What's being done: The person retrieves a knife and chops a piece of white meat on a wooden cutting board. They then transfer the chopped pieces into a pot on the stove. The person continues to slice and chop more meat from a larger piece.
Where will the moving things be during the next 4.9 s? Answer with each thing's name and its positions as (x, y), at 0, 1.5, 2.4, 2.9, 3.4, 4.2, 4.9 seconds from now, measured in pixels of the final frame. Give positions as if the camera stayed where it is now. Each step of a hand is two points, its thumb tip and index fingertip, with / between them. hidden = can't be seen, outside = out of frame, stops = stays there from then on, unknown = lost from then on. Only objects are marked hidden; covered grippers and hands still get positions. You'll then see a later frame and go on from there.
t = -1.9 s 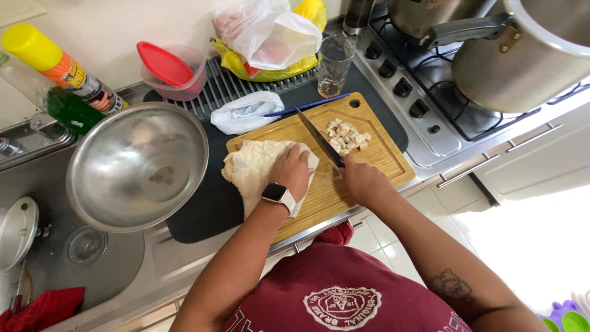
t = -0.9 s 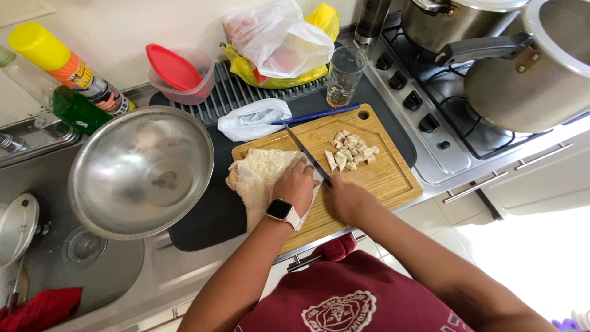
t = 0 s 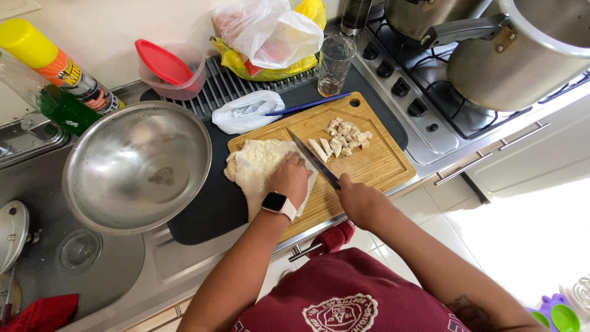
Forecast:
blue kitchen knife: (320, 166) (312, 162) (298, 151) (298, 154) (318, 171) (303, 167) (287, 150)
left hand: (312, 173)/(301, 160) (306, 178)/(291, 157) (304, 180)/(293, 158) (305, 177)/(294, 158) (306, 178)/(293, 159) (298, 181)/(284, 159) (296, 180)/(285, 159)
right hand: (339, 194)/(346, 194) (326, 183)/(335, 185) (315, 176)/(320, 172) (321, 181)/(320, 177) (342, 192)/(344, 190) (322, 191)/(329, 191) (307, 177)/(309, 173)

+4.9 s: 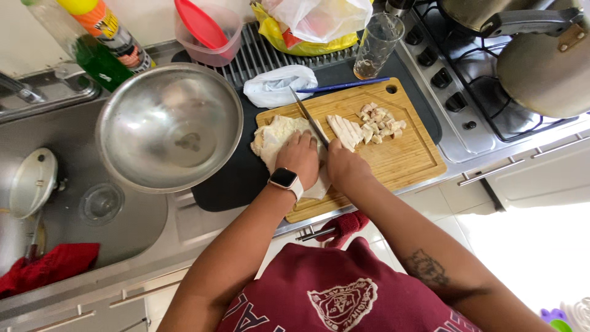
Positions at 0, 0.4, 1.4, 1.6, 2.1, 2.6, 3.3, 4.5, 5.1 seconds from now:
blue kitchen knife: (317, 129) (329, 145) (342, 146) (329, 150) (309, 131) (309, 132) (327, 157) (417, 130) (412, 110)
bunch of white meat strips: (345, 131) (345, 131) (345, 131) (345, 131) (345, 131) (345, 131) (345, 131) (355, 133) (356, 141)
left hand: (321, 160)/(313, 138) (324, 162)/(313, 136) (316, 166)/(304, 141) (318, 168)/(306, 141) (314, 164)/(308, 144) (312, 155)/(308, 144) (319, 167)/(308, 141) (332, 142)/(353, 118) (341, 143)/(354, 128)
right hand: (335, 159)/(336, 155) (351, 178)/(351, 166) (355, 172)/(361, 175) (347, 174)/(352, 176) (327, 158)/(329, 156) (325, 159)/(328, 157) (349, 193)/(349, 184) (414, 145)/(418, 156) (431, 123)/(433, 109)

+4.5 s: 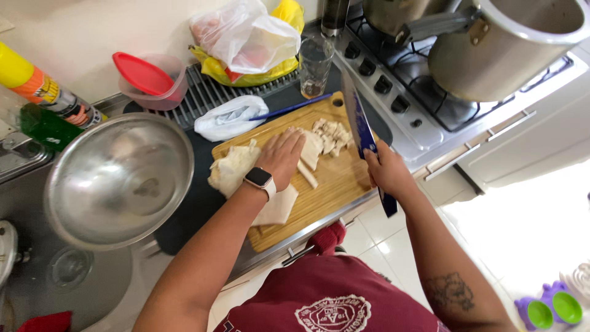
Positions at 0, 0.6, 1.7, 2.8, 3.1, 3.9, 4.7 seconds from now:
blue kitchen knife: (364, 136) (358, 119) (343, 110) stops
pile of diced white meat: (333, 136) (333, 136) (318, 142) outside (499, 44) hidden hidden
left hand: (289, 162)/(304, 136) (299, 161)/(308, 145) (313, 171)/(306, 157) (512, 10)/outside (490, 18)/outside (342, 142)/(344, 142) (318, 139)/(316, 133)
right hand: (363, 152)/(370, 161) (376, 128)/(376, 115) (321, 144)/(316, 137) outside (500, 32)/(491, 26) (370, 146)/(368, 137) (336, 131)/(332, 129)

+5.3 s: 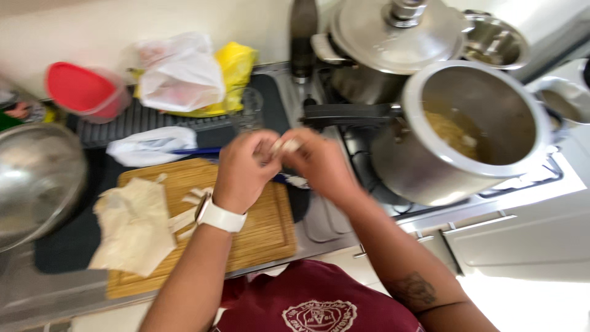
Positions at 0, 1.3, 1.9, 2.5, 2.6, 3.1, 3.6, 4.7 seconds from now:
blue kitchen knife: (275, 176) (275, 176) (275, 176) (275, 176) (275, 176) (257, 183) (237, 208) (240, 217)
bunch of white meat strips: (189, 212) (203, 211) (207, 212) (230, 200) (231, 201) (234, 201) (229, 205) (237, 205)
left hand: (283, 156)/(278, 141) (203, 231)/(192, 219) (185, 223)/(199, 197) (220, 214)/(218, 197) (220, 209)/(222, 199) (228, 211)/(224, 193) (225, 217)/(214, 205) (230, 211)/(226, 215)
right hand: (284, 154)/(281, 141) (259, 219)/(254, 206) (206, 244)/(211, 230) (245, 201)/(239, 197) (242, 197)/(236, 195) (269, 204)/(265, 182) (253, 244)/(248, 219) (259, 254)/(252, 230)

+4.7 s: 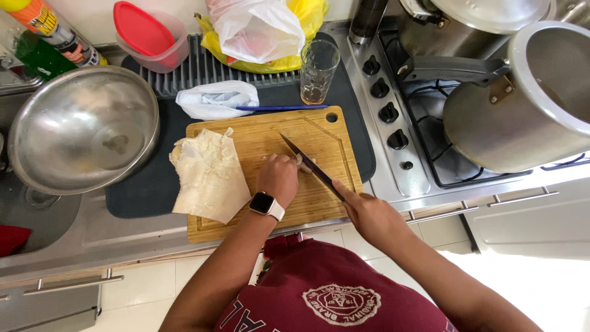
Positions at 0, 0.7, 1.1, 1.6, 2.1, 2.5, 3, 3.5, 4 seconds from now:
blue kitchen knife: (318, 172) (296, 150) (319, 161) (309, 167) (298, 157) (311, 174) (306, 169) (298, 165) (302, 172)
bunch of white meat strips: (301, 163) (297, 160) (299, 163) (298, 165) (297, 164) (296, 164) (291, 168) stops
right hand: (346, 206)/(336, 183) (323, 184)/(308, 160) (344, 196)/(334, 173) (330, 201)/(322, 178) (318, 186)/(308, 162) (341, 214)/(328, 188) (331, 203)/(321, 180) (323, 195)/(310, 169) (328, 206)/(316, 181)

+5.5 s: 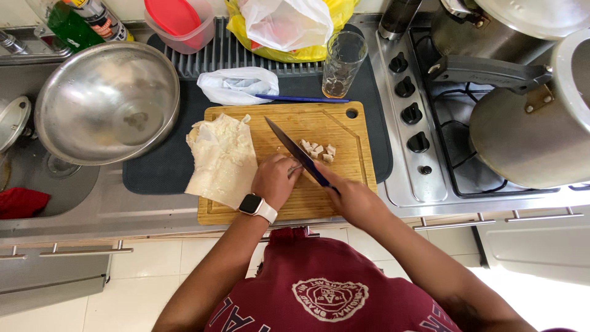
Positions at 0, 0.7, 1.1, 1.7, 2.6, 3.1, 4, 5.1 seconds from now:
blue kitchen knife: (305, 161) (295, 155) (316, 171) (313, 178) (297, 167) (304, 177) (312, 169) (296, 158)
right hand: (329, 192)/(318, 165) (321, 184)/(307, 157) (350, 204)/(334, 178) (340, 210)/(329, 183) (321, 202)/(311, 176) (343, 217)/(323, 187) (338, 198)/(329, 177) (325, 190)/(309, 164)

